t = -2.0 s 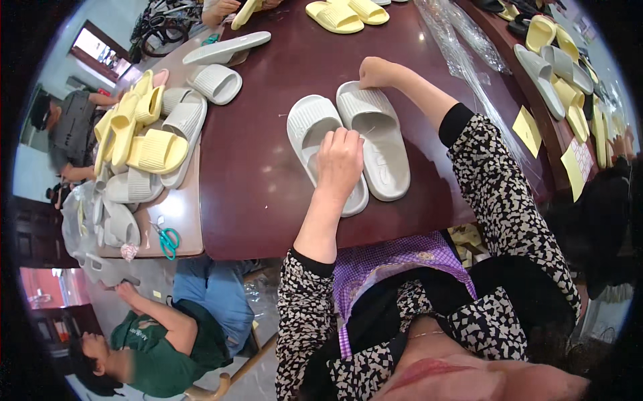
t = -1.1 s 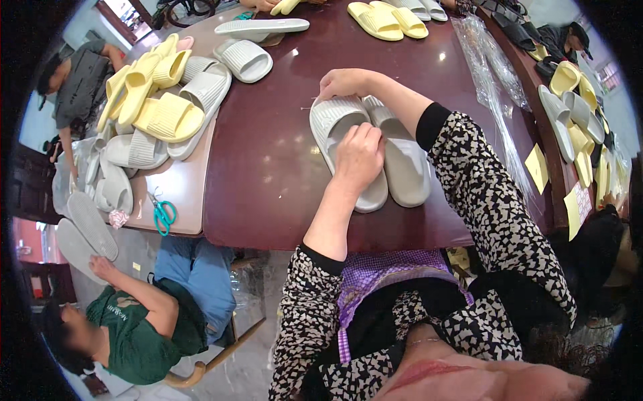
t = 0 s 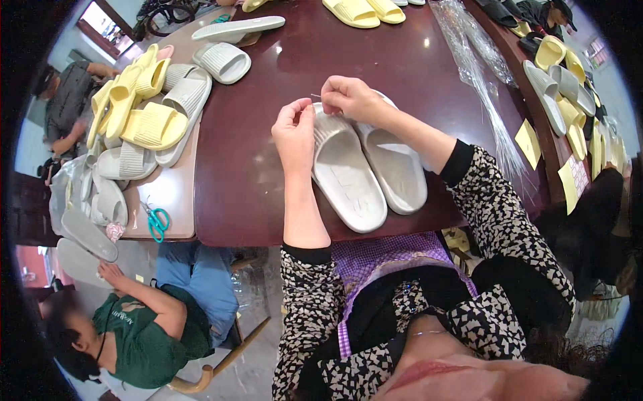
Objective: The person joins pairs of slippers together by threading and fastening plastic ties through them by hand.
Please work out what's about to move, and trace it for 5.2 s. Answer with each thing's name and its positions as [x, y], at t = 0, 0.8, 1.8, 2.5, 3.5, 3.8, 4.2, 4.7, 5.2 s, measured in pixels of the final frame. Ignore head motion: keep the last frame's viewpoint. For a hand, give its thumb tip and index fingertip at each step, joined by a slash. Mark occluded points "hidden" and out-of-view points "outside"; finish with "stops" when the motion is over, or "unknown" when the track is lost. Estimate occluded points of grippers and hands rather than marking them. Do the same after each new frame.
pair of light gray slippers: [366, 160] [380, 183] [381, 183] [379, 184] [379, 184] [378, 181] [372, 172] [413, 153] hidden
pair of light gray slippers: hidden hidden hidden [288, 104] [288, 104] [288, 104] [278, 109] [271, 110] [279, 112]
thin clear plastic tie: [314, 97] [345, 93] [335, 111] [334, 117] [334, 121] [340, 112] hidden hidden hidden
left hand: [308, 105]/[309, 101] [332, 112]/[334, 111] [323, 111]/[328, 111] [323, 116]/[328, 119] [328, 117]/[330, 121] [326, 113]/[328, 109] [261, 115]/[242, 103] [261, 106]/[255, 106] [272, 106]/[263, 110]
right hand: [326, 98]/[325, 102] [351, 96]/[349, 102] [347, 115]/[342, 116] [344, 118]/[341, 119] [344, 121]/[341, 122] [354, 108]/[351, 108] [392, 185]/[390, 174] [411, 150]/[411, 147] [578, 69]/[578, 68]

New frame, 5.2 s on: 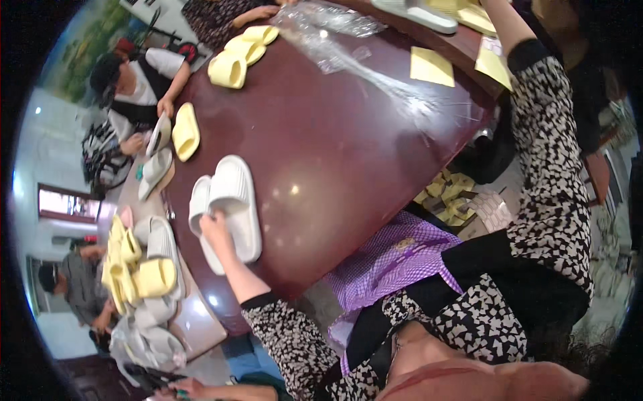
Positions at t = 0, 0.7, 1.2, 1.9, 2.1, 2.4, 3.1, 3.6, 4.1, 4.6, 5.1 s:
pair of light gray slippers: [225, 213] [282, 200] stops
thin clear plastic tie: hidden hidden hidden [342, 95] [309, 98] [339, 111] [307, 118] [260, 131] [276, 183] [332, 199] [338, 257]
left hand: [217, 211]/[215, 217] [270, 201]/[264, 209] [273, 206]/[269, 208] [331, 130]/[330, 129] [331, 103]/[332, 103] [334, 103]/[335, 104] [317, 103]/[321, 101] [236, 141]/[236, 134] [252, 203]/[251, 195] [292, 221]/[296, 215] [308, 262]/[310, 256]
right hand: outside [349, 69]/[353, 68] [358, 64]/[357, 63] [349, 93]/[349, 93] [351, 101]/[350, 99] [352, 111]/[349, 109] [354, 105]/[352, 103] [368, 85]/[366, 84] [340, 126]/[331, 119] [339, 186]/[327, 178] [356, 234]/[349, 226]

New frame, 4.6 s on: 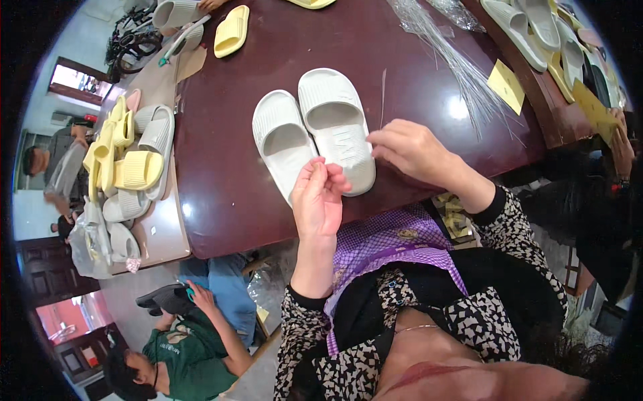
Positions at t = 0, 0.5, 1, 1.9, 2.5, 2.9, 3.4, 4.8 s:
pair of light gray slippers: [313, 138] [313, 138] [313, 138] [313, 138] [313, 138] [313, 138] [313, 138] [340, 163]
thin clear plastic tie: [368, 160] [345, 221] [322, 151] [329, 117] [268, 101] [266, 102] [261, 79] [287, 97]
left hand: [315, 164]/[320, 160] [310, 213]/[314, 208] [292, 148]/[297, 147] [295, 125]/[302, 128] [305, 122]/[311, 121] [308, 125]/[311, 119] [302, 124]/[307, 120] [281, 103]/[284, 101]
right hand: [380, 151]/[374, 137] [373, 206]/[372, 195] [346, 139]/[341, 132] [335, 63]/[339, 60] [274, 99]/[276, 98] [275, 102]/[273, 102] [268, 89]/[266, 90] [298, 97]/[298, 98]

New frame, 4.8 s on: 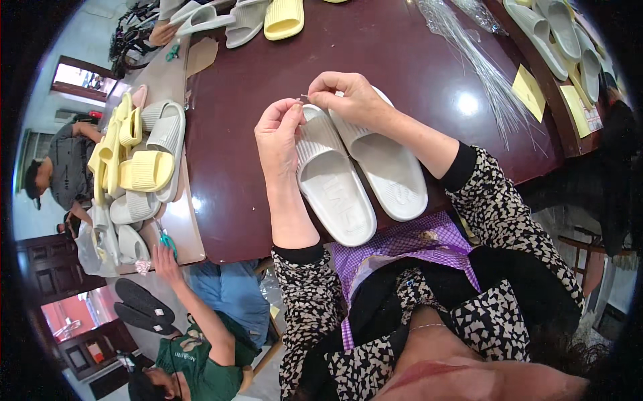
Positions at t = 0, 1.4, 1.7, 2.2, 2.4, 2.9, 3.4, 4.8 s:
left hand: [297, 104]/[300, 102] [301, 107]/[302, 107] [303, 108]/[304, 109] [290, 107]/[293, 108] [285, 108]/[287, 107] [275, 107]/[277, 106] [273, 108]/[275, 107] [267, 113]/[270, 111]
right hand: [315, 98]/[314, 99] [315, 106]/[318, 106] [317, 108]/[320, 108] [334, 70]/[323, 74] [354, 64]/[335, 67] [370, 96]/[357, 99] [388, 97]/[357, 93] [565, 15]/[568, 17]

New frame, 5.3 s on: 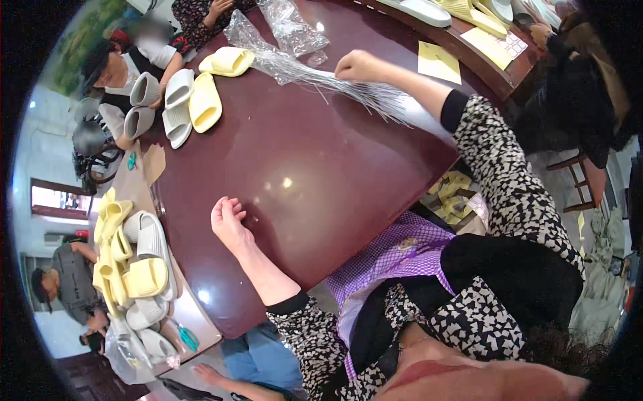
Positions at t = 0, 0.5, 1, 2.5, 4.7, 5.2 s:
thin clear plastic tie: hidden hidden [323, 100] [216, 214] [273, 185] [271, 177]
bundle of clear plastic ties: [327, 80] [331, 94] [371, 97] [338, 85] [351, 81] [351, 81]
left hand: [223, 199]/[224, 197] [229, 195]/[230, 193] [325, 138]/[323, 132] [231, 220]/[233, 225] [286, 225]/[288, 224] [289, 227]/[292, 227]
right hand: [339, 76]/[340, 75] [317, 96]/[321, 93] [330, 98]/[332, 98] [346, 86]/[337, 79] unknown

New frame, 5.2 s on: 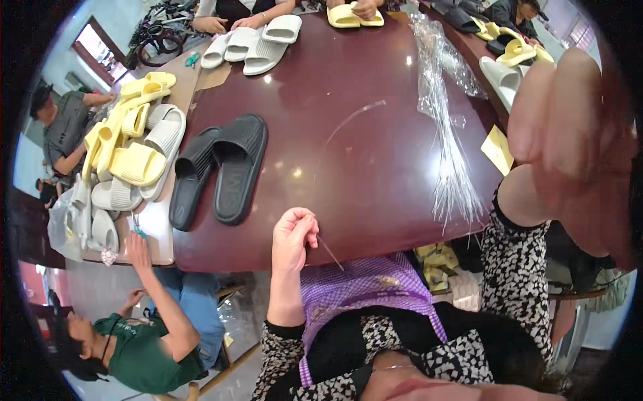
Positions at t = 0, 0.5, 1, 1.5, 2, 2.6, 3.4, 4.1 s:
pair of black slippers: [219, 170] [219, 170] [220, 170] [269, 148] [324, 171] stops
thin clear plastic tie: [320, 160] [317, 147] [350, 126] [361, 113] [359, 129] [359, 158] [346, 225] [349, 153]
left hand: [308, 214]/[311, 216] [312, 208]/[314, 207] [214, 175]/[200, 176] [268, 137]/[253, 139] [331, 164]/[322, 155] [332, 202]/[333, 197] [344, 234]/[340, 228] [325, 163]/[320, 164]
right hand: [617, 187]/[628, 143] [380, 166]/[352, 141] [348, 162]/[339, 155] [381, 120]/[368, 116] [413, 128]/[392, 129] [366, 163]/[355, 174] [363, 206]/[358, 220] [364, 141]/[366, 154]

